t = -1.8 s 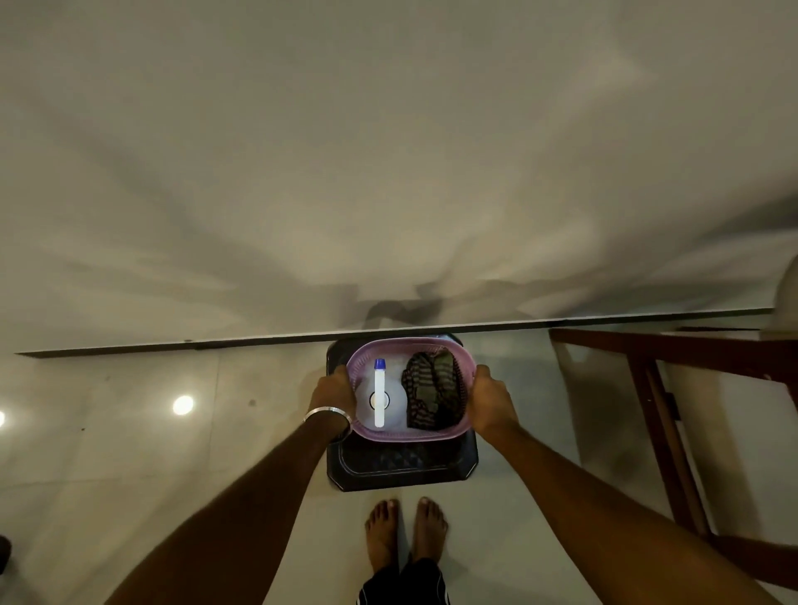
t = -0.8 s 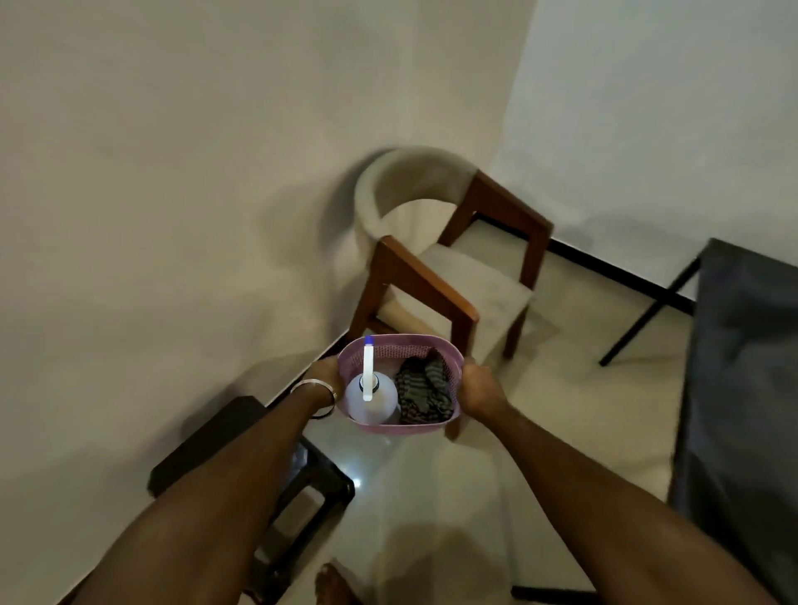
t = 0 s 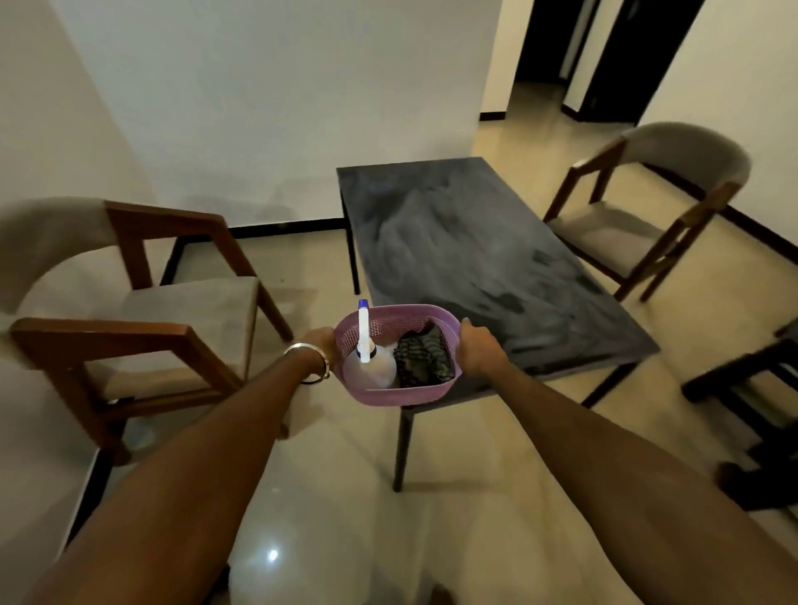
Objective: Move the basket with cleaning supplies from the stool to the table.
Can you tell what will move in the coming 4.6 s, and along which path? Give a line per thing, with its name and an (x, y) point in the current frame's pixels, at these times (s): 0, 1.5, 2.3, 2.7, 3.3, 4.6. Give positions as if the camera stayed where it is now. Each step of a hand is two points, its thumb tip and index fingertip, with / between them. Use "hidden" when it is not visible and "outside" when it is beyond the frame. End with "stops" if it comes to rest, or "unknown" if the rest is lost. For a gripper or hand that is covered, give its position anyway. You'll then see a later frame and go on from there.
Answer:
pink plastic basket: (398, 354) (590, 256) (554, 221) (507, 207) (440, 204) (397, 232)
left hand: (339, 357)/(340, 354) (567, 251)/(551, 247) (544, 226)/(532, 230) (503, 215)/(489, 219) (449, 218)/(440, 223) (405, 242)/(397, 250)
right hand: (459, 346)/(465, 336) (631, 244)/(631, 238) (576, 195)/(570, 197) (519, 181)/(515, 182) (437, 177)/(433, 178) (390, 207)/(373, 203)

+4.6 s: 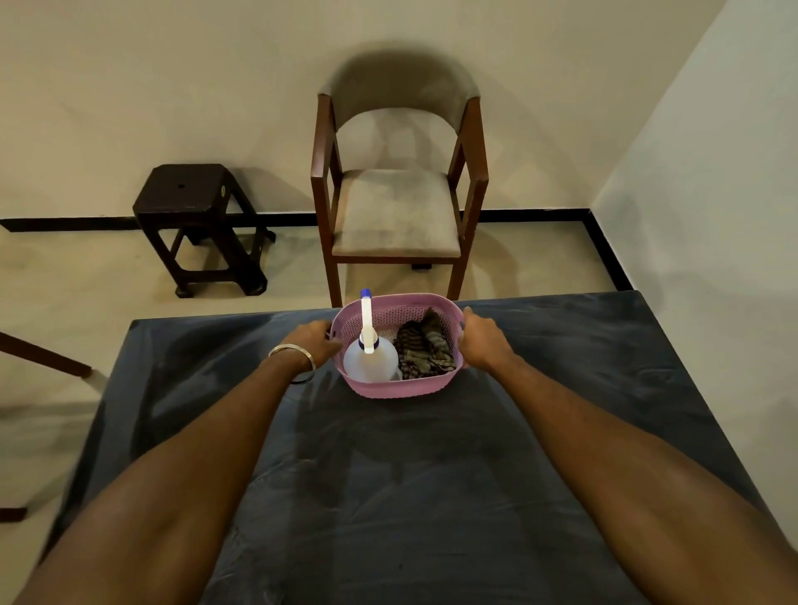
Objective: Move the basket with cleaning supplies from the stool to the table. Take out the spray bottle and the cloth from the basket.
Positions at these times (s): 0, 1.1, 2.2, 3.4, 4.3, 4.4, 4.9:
white spray bottle with blue nozzle: (370, 346) (376, 344) (393, 323) (427, 586) (379, 593) (382, 589) (387, 538)
dark checked cloth: (424, 346) (415, 343) (459, 312) (588, 421) (567, 412) (564, 416) (543, 438)
left hand: (343, 340)/(339, 332) (394, 340)/(377, 324) (397, 313)/(381, 290) outside outside outside outside/(432, 570)
right hand: (452, 335)/(464, 309) (423, 334)/(429, 324) (468, 302)/(457, 300) (664, 448)/(605, 440) (643, 443)/(579, 424) (640, 447)/(572, 427) (597, 473)/(530, 457)

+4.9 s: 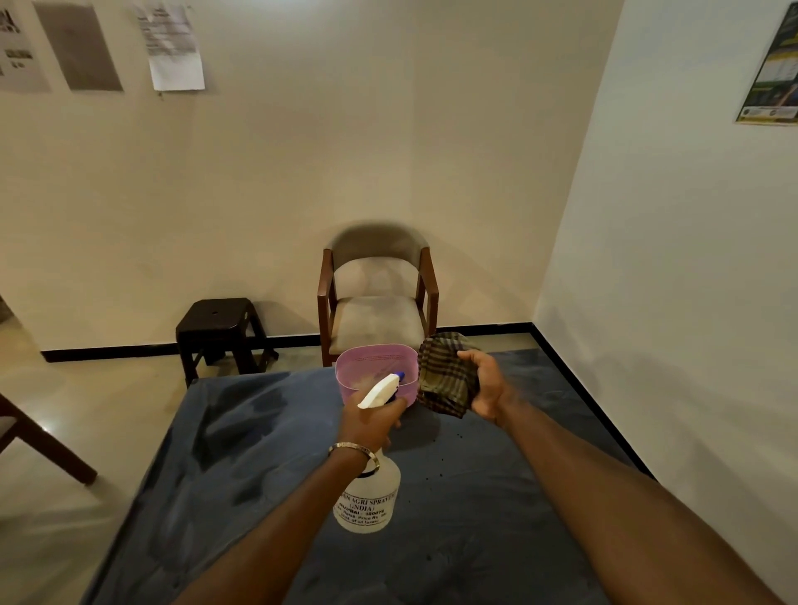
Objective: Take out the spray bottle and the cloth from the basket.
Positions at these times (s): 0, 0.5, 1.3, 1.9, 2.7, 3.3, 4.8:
white spray bottle with blue nozzle: (372, 458) (363, 458) (343, 479) (359, 427) (362, 348) (361, 360) (357, 365)
dark checked cloth: (448, 373) (447, 378) (438, 372) (425, 363) (414, 351) (407, 360) (405, 365)
left hand: (404, 398)/(387, 385) (397, 400)/(378, 382) (383, 420)/(374, 409) (376, 391)/(374, 377) (371, 321)/(362, 309) (371, 339)/(363, 328) (356, 387)/(339, 359)
right hand: (456, 357)/(432, 362) (457, 361)/(435, 365) (452, 357)/(429, 358) (440, 347)/(420, 349) (426, 339)/(411, 341) (417, 350)/(404, 351) (417, 352)/(403, 353)

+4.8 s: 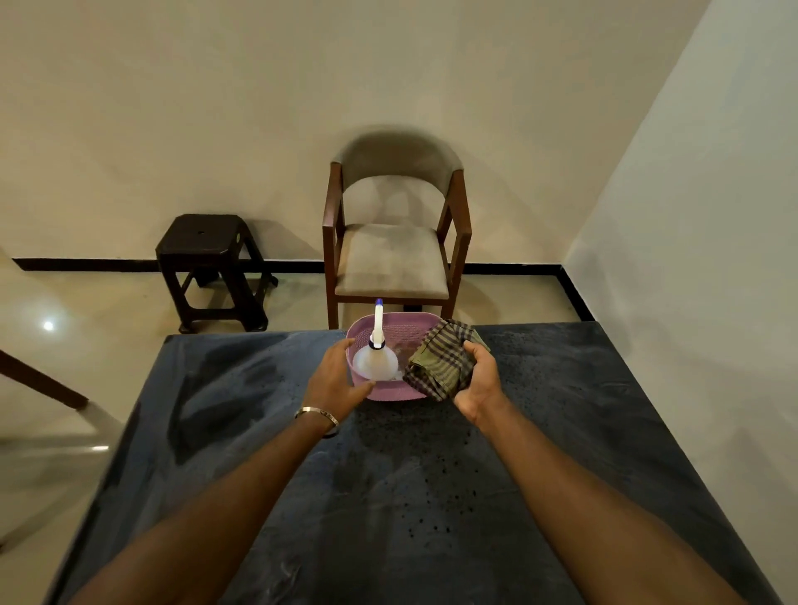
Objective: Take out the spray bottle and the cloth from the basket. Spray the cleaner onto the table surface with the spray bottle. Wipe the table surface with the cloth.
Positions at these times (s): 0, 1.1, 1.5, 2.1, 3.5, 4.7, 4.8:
dark checked cloth: (443, 361) outside outside (84, 522) (91, 600) outside outside
left hand: (376, 385)/(353, 343) outside/(182, 550) outside/(30, 576) outside (5, 593)/(31, 549) (46, 567)/(67, 529) (52, 560)/(73, 523)
right hand: (462, 344)/(441, 342) (351, 582)/(324, 589) (186, 592)/(169, 589) (80, 515)/(74, 517) outside/(55, 583) outside outside

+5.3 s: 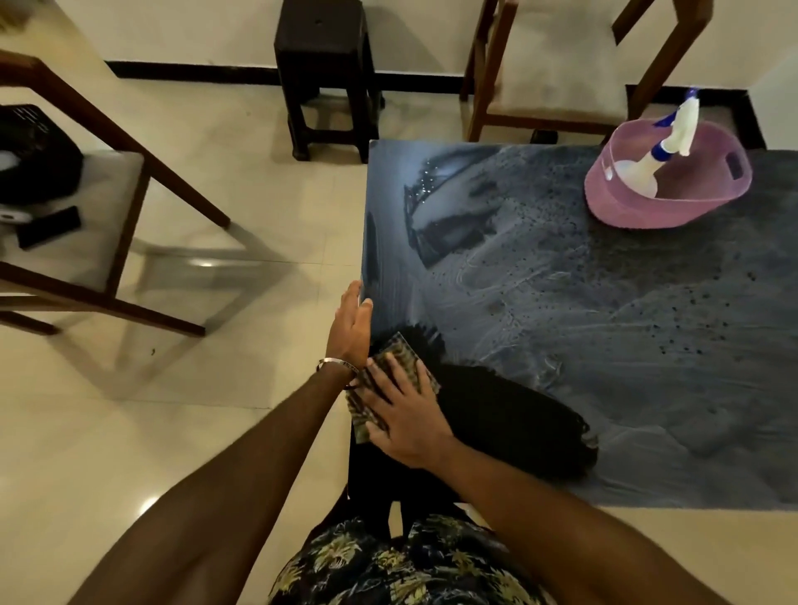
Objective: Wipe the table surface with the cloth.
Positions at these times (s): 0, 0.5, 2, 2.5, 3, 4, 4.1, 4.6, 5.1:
dark checked cloth: (390, 387) (386, 369) (386, 153) (389, 176) (503, 154) (502, 208) (452, 222) (480, 230) (433, 398)
left hand: (365, 298)/(360, 281) (353, 264)/(348, 249) (354, 165)/(345, 153) (359, 158)/(349, 145) (383, 149)/(372, 136) (391, 179)/(379, 158) (393, 183)/(380, 163) (406, 206)/(395, 184) (403, 247)/(395, 222)
right hand: (369, 428)/(358, 385) (373, 414)/(351, 373) (361, 168)/(364, 142) (362, 190)/(367, 161) (484, 158)/(497, 132) (473, 215)/(489, 186) (427, 240)/(434, 208) (460, 244)/(468, 211) (410, 440)/(403, 392)

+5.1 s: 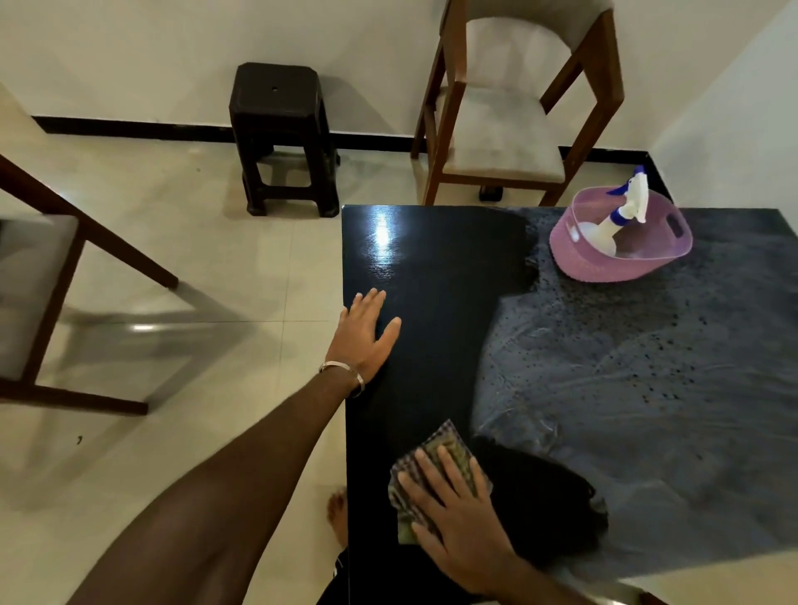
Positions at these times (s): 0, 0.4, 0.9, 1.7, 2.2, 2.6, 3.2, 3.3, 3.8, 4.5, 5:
dark checked cloth: (436, 479) (496, 354) (569, 527) (432, 564) (696, 497) (529, 496) (694, 480) (624, 509) (794, 484) (569, 425) (586, 405)
left hand: (393, 318)/(380, 290) (407, 377)/(387, 340) (466, 442)/(438, 399) (423, 473)/(397, 427) (480, 452)/(453, 406) (536, 422)/(498, 381) (590, 431)/(549, 391) (592, 426)/(549, 386) (582, 411)/(543, 372) (525, 377)/(489, 344) (567, 374)/(523, 341)
right hand: (416, 533)/(403, 476) (469, 365)/(478, 330) (542, 554)/(545, 500) outside/(395, 559) (658, 497)/(682, 466) (515, 539)/(497, 489) (666, 498)/(674, 454) (601, 548)/(597, 492) (764, 491)/(774, 458) (558, 454)/(543, 412) (560, 426)/(558, 384)

